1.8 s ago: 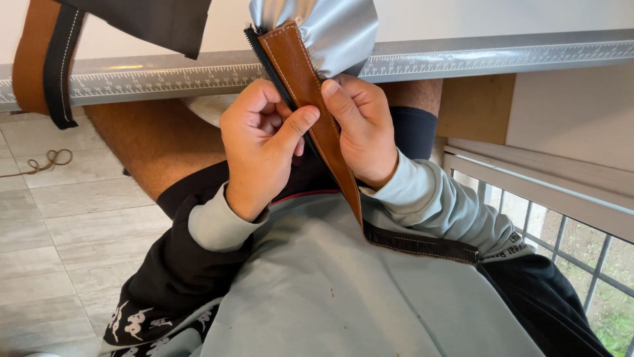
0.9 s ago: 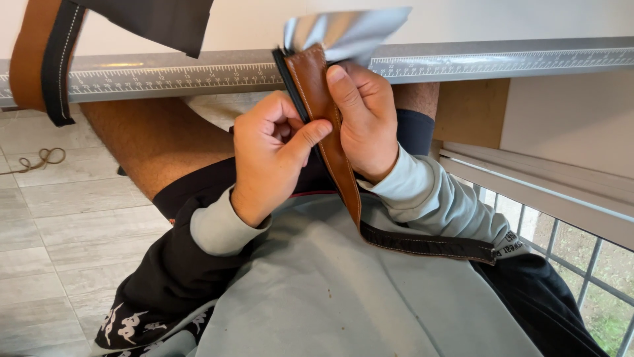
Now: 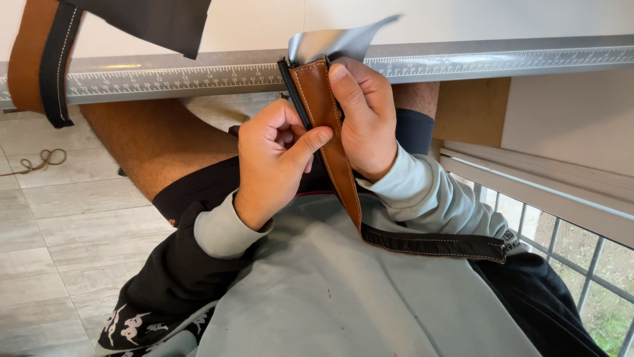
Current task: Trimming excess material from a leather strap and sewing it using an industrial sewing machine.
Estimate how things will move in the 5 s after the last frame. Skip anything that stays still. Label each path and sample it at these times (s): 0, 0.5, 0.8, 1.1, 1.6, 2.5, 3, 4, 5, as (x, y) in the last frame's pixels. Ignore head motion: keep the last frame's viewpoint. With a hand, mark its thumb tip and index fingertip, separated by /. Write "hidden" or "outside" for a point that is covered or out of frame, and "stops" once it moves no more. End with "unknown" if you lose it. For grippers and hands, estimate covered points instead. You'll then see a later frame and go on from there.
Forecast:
brown leather zipper strap with topstitching: (343, 178) (326, 167) (271, 158) (286, 134) (290, 147) (299, 150) (300, 150) (295, 149) (305, 152)
silver and black lining scrap: (342, 42) (322, 36) (328, 32) (359, 62) (375, 69) (371, 67) (374, 68) (369, 75) (365, 72)
black thread snips: hidden (316, 77) (329, 90) (343, 99) (340, 95) (336, 94) (334, 93) (333, 96) hidden
left hand: (328, 127)/(299, 141) (280, 81)/(284, 110) (254, 36)/(272, 64) (302, 73)/(278, 118) (309, 91)/(296, 126) (318, 104)/(278, 135) (318, 107)/(273, 136) (310, 104)/(275, 136) (323, 120)/(288, 148)
right hand: (336, 67)/(346, 104) (325, 81)/(331, 116) (340, 83)/(327, 115) (349, 79)/(332, 116) (353, 88)/(337, 117) (347, 95)/(340, 123) (347, 98)/(342, 125) (346, 101)/(340, 130) (342, 108)/(357, 133)

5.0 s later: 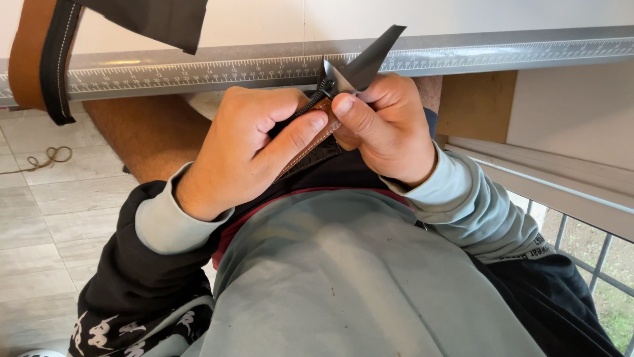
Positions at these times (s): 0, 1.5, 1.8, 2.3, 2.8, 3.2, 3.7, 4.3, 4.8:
brown leather zipper strap with topstitching: (305, 147) (304, 157) (303, 158) (302, 159) (310, 160) (298, 154) (310, 155) (262, 148) (198, 131)
black thread snips: hidden (320, 114) (320, 115) (318, 116) (322, 114) (360, 95) (331, 109) (412, 55) outside
left hand: (323, 113)/(288, 143) (308, 120)/(284, 146) (308, 123)/(287, 154) (304, 120)/(287, 149) (307, 124)/(287, 151) (295, 113)/(275, 146) (306, 122)/(283, 151) (264, 97)/(273, 129) (233, 55)/(250, 86)
right hand: (343, 100)/(359, 127) (327, 114)/(326, 135) (328, 116)/(328, 139) (326, 115)/(342, 142) (330, 116)/(320, 134) (370, 99)/(356, 129) (336, 110)/(341, 137) (433, 41)/(391, 53) (347, 62)/(351, 46)

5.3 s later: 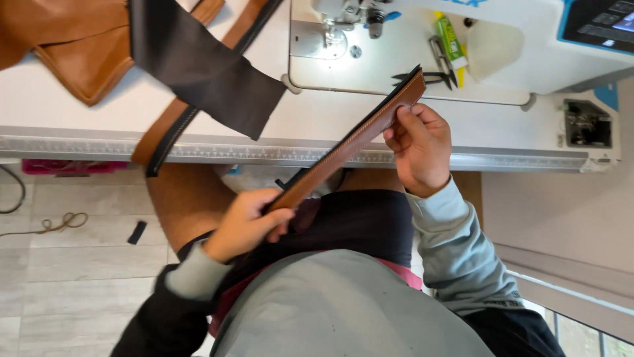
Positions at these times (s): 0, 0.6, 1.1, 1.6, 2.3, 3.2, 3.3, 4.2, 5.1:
brown leather zipper strap with topstitching: (342, 151) (246, 161) (36, 100) (69, 46) stops
brown leather strap with black zipper tape: (180, 114) (180, 114) (180, 114) (180, 114) (180, 114) (180, 114) (180, 114) (180, 114) (258, 15)
silver and black lining fabric panel: (198, 67) (198, 67) (198, 67) (201, 66) (221, 149) (264, 157) (264, 156) (313, 142) (294, 174)
left hand: (294, 210)/(286, 222) (141, 199)/(142, 199) unknown
right hand: (403, 110)/(402, 118) (383, 121)/(382, 127) (179, 198)/(181, 212) (290, 215)/(285, 216) (340, 188)/(313, 195) (293, 168)/(292, 174) (267, 168)/(260, 168) (336, 116)/(330, 115) (314, 172)/(313, 173)

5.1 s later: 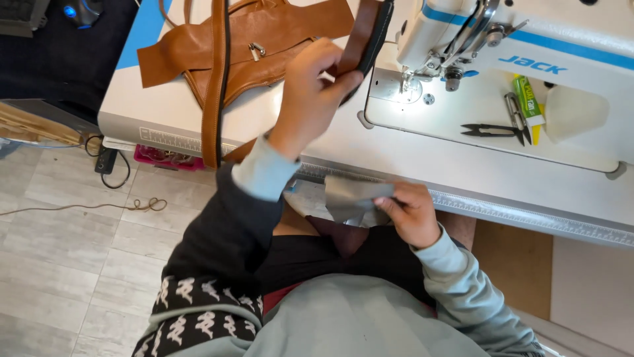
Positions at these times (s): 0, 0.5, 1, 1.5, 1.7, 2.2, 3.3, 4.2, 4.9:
brown leather strap with black zipper tape: (355, 64) (378, 175) (385, 147) (368, 162) (363, 155) (367, 143) hidden (410, 93) (408, 92)
silver and black lining fabric panel: (355, 198) (354, 235) (348, 193) (352, 201) (352, 193) (345, 187) (374, 154) (373, 145) (365, 141)
left hand: (360, 76)/(347, 82) (390, 169)/(382, 167) (357, 173)/(363, 153) (371, 169)/(376, 126) (366, 163)/(366, 127) (367, 147)/(376, 118) (395, 99)/(386, 104) (402, 103)/(402, 89) (390, 106)/(396, 94)
right hand: (375, 199)/(374, 200) (389, 242)/(386, 239) (376, 183)/(382, 184) (358, 187)/(362, 188) (363, 193)/(380, 183) (355, 209)/(371, 203) (431, 103)/(440, 114) (396, 129)/(395, 126) (390, 123)/(386, 124)

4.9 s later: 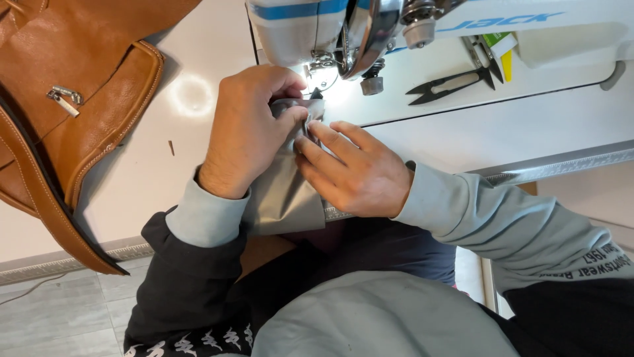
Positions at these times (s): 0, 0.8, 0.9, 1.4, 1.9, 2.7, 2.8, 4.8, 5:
silver and black lining fabric panel: (287, 183) (306, 177) (306, 175) (308, 173) (306, 173) (308, 173) (310, 175) (315, 181) (315, 185)
left hand: (301, 112)/(302, 97) (304, 89)/(305, 99) (304, 86)/(308, 93) (298, 77)/(298, 74) (300, 93)/(302, 98) (299, 77)/(295, 70) (295, 75)/(284, 74) (322, 137)/(324, 125) (324, 141)/(324, 126)
right hand: (306, 164)/(304, 159) (322, 146)/(316, 137) (324, 144)/(316, 135) (318, 131)/(316, 123) (321, 147)/(314, 136) (316, 129)/(313, 120) (317, 130)/(312, 121) unknown

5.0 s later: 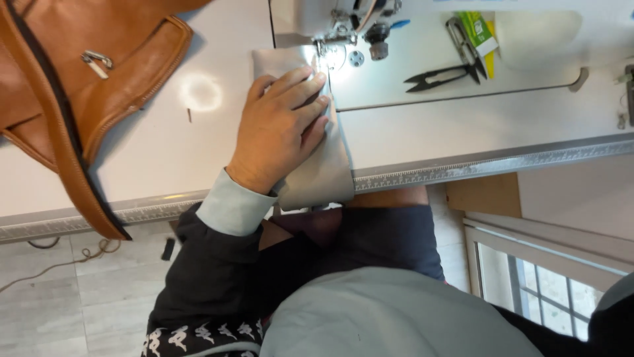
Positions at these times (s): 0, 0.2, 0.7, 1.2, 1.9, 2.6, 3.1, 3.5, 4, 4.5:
silver and black lining fabric panel: (317, 154) (314, 156) (322, 148) (325, 149) (327, 148) (327, 150) (328, 149) (331, 149) (328, 139) (330, 139)
left hand: (328, 112)/(328, 99) (323, 112)/(327, 104) (325, 115)/(326, 100) (323, 110)/(327, 101) (327, 115)/(326, 98) (329, 119)/(327, 100) (329, 119)/(327, 100) (330, 125)/(322, 104) (328, 126)/(322, 114) (329, 116)/(322, 91)

